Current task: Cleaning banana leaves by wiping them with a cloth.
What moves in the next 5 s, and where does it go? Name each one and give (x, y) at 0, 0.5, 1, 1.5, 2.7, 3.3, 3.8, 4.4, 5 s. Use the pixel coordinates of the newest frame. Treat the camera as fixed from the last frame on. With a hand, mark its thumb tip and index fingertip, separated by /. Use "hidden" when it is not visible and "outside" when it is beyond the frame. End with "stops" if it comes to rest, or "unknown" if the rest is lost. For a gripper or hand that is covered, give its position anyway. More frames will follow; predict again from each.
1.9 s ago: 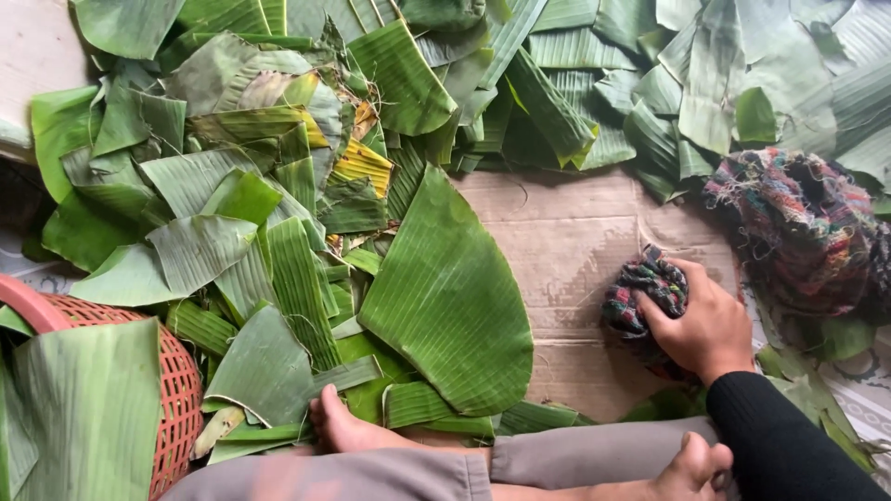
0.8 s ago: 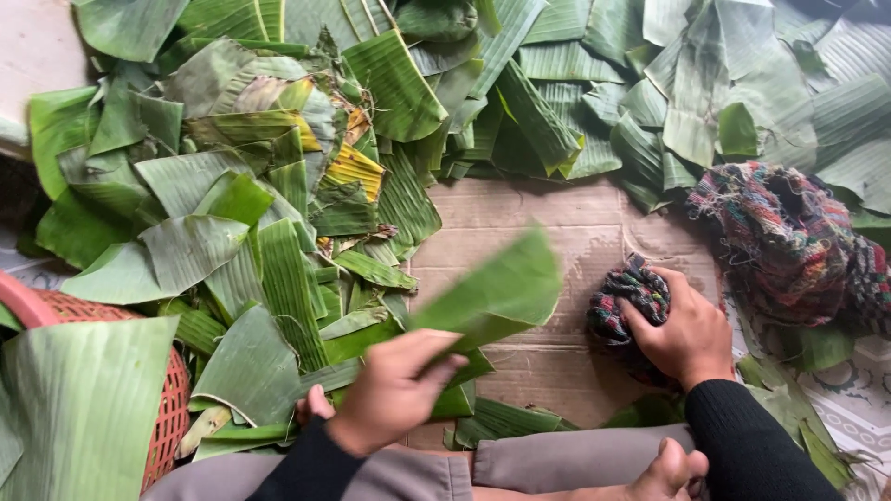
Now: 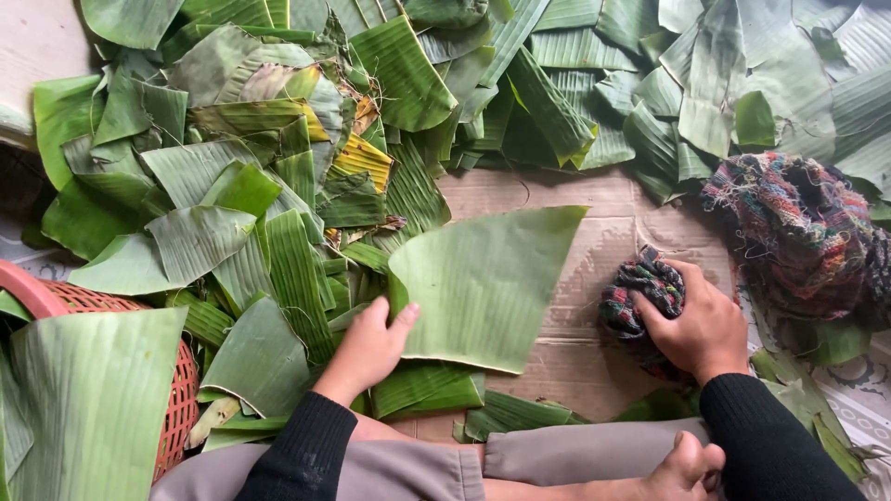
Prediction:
large fan-shaped banana leaf piece: (484, 285) (483, 285) (482, 282) (475, 274) (511, 282) (507, 294) (509, 294) (508, 292) (518, 288)
left hand: (408, 306)/(395, 326) (364, 317)/(381, 298) (381, 325)/(368, 325) (408, 303)/(397, 284) (421, 314)/(408, 322) (411, 298)/(398, 321) (425, 344)/(414, 348) (422, 317)/(404, 330) (423, 310)/(412, 328)

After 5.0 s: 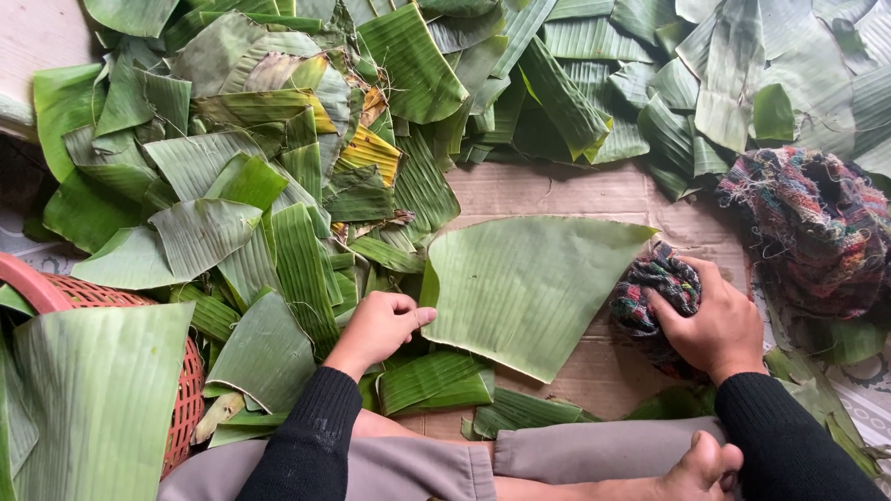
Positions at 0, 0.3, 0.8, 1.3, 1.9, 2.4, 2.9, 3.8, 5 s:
left hand: (429, 311)/(418, 329) (433, 294)/(420, 317) (435, 291)/(419, 311) (429, 275)/(404, 314) (433, 290)/(422, 311) (436, 286)/(416, 313) (430, 276)/(412, 304) (439, 296)/(420, 312) (419, 310)/(422, 295)

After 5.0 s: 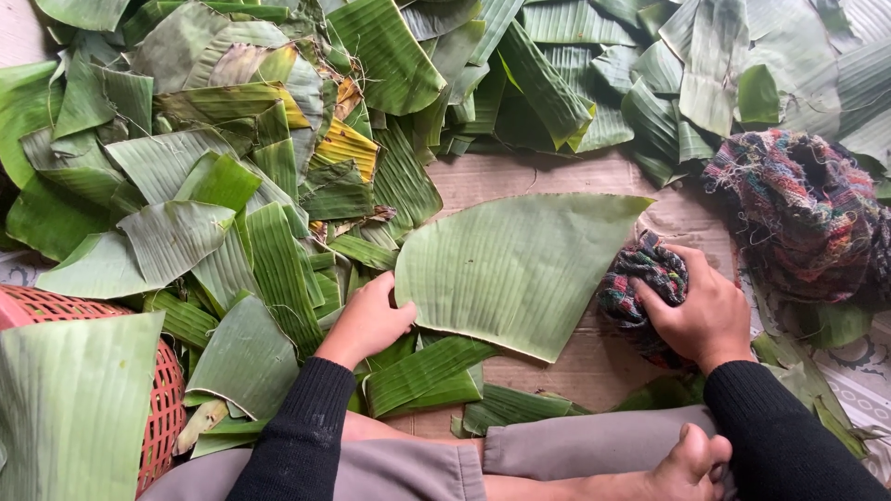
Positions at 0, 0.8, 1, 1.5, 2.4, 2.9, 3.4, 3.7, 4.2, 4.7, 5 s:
large fan-shaped banana leaf piece: (514, 270) (514, 268) (513, 267) (514, 268) (514, 267) (514, 268) (509, 273) (498, 258) (505, 248) (519, 242) (511, 243)
left hand: (404, 310)/(409, 293) (406, 297)/(407, 286) (409, 296)/(406, 282) (410, 298)/(409, 281) (411, 307)/(416, 295) (410, 305)/(421, 297) (405, 305)/(413, 298) (395, 295)/(403, 294) (403, 288)/(409, 280) (413, 291)/(408, 281) (416, 275)/(406, 291)

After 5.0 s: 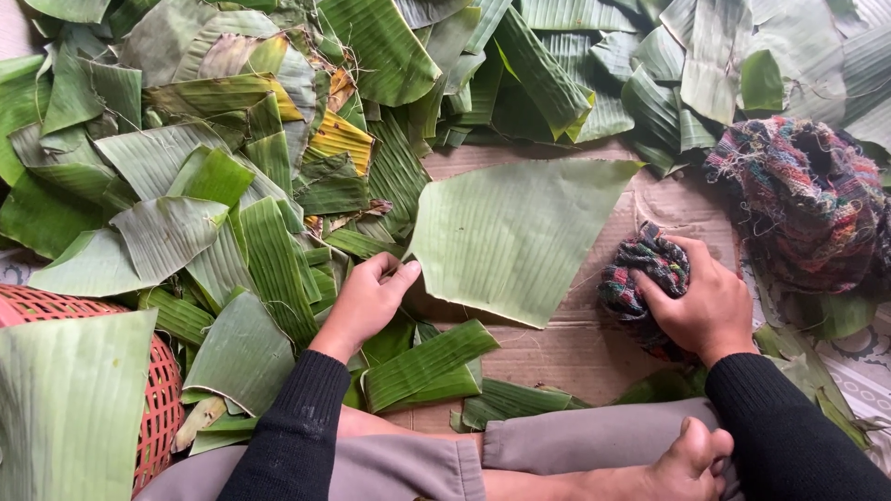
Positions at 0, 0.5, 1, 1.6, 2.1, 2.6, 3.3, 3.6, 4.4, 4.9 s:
large fan-shaped banana leaf piece: (510, 237) (519, 230) (511, 232) (511, 231) (513, 232) (510, 233) (453, 233) (460, 243) (460, 267) (460, 267)
narrow curved banana leaf strip: hidden (426, 227) (426, 225) (440, 230) (436, 237) (427, 237) (354, 244) (361, 222) (376, 191) (440, 213)
left hand: (414, 270)/(404, 286) (425, 267)/(419, 279) (399, 254)/(401, 279) (406, 263)/(420, 269) (410, 272)/(398, 299) (406, 270)/(401, 293) (320, 258)/(320, 276) (308, 233)/(327, 245) (369, 237)/(376, 219) (403, 251)/(419, 234)

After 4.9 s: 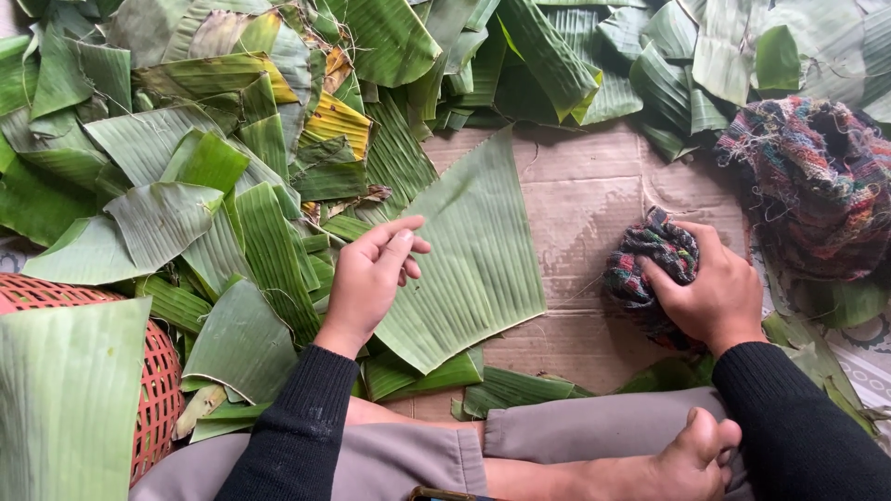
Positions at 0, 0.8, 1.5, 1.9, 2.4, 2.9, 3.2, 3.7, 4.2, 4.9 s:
narrow curved banana leaf strip: (443, 202) (475, 266) (468, 270) (471, 282) (479, 287) (476, 280) (474, 286) (470, 290) (476, 297) (415, 215)
left hand: (404, 240)/(421, 223) (427, 275)/(427, 275) (429, 275)/(432, 260) (437, 282)/(444, 264) (442, 289)/(452, 258) (441, 286)/(446, 268) (442, 287)/(447, 273) (439, 290)/(439, 276) (443, 294)/(437, 295) (386, 233)/(396, 249)

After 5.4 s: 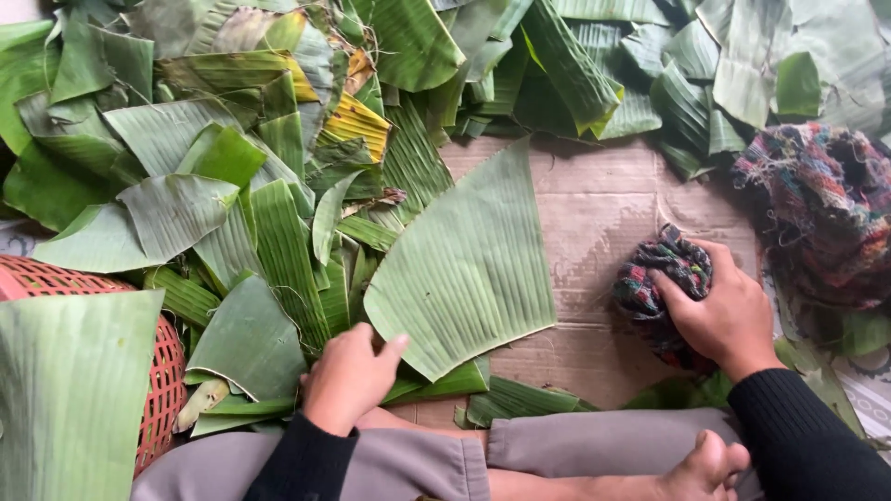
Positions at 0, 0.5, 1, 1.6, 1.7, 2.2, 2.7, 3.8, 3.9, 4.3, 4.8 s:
large fan-shaped banana leaf piece: (468, 267) (515, 251) (503, 274) (495, 264) (497, 283) (527, 301) (436, 249) (514, 246) (528, 236) stops
small bunched dark multicolored cloth: (663, 276) (466, 304) (642, 262) (655, 262) stops
left hand: (391, 332)/(366, 337) (428, 324)/(417, 340) (423, 313)/(417, 324) (461, 343)/(470, 336) (462, 336)/(471, 327) (457, 283)/(440, 232) (376, 301)/(367, 282) (439, 301)/(427, 289) (452, 300)/(441, 297) (446, 292)/(445, 288) (481, 299)/(466, 315)
right hand: (656, 279)/(692, 244) (497, 270)/(488, 233) (638, 291)/(642, 230) (652, 271)/(682, 226) stops

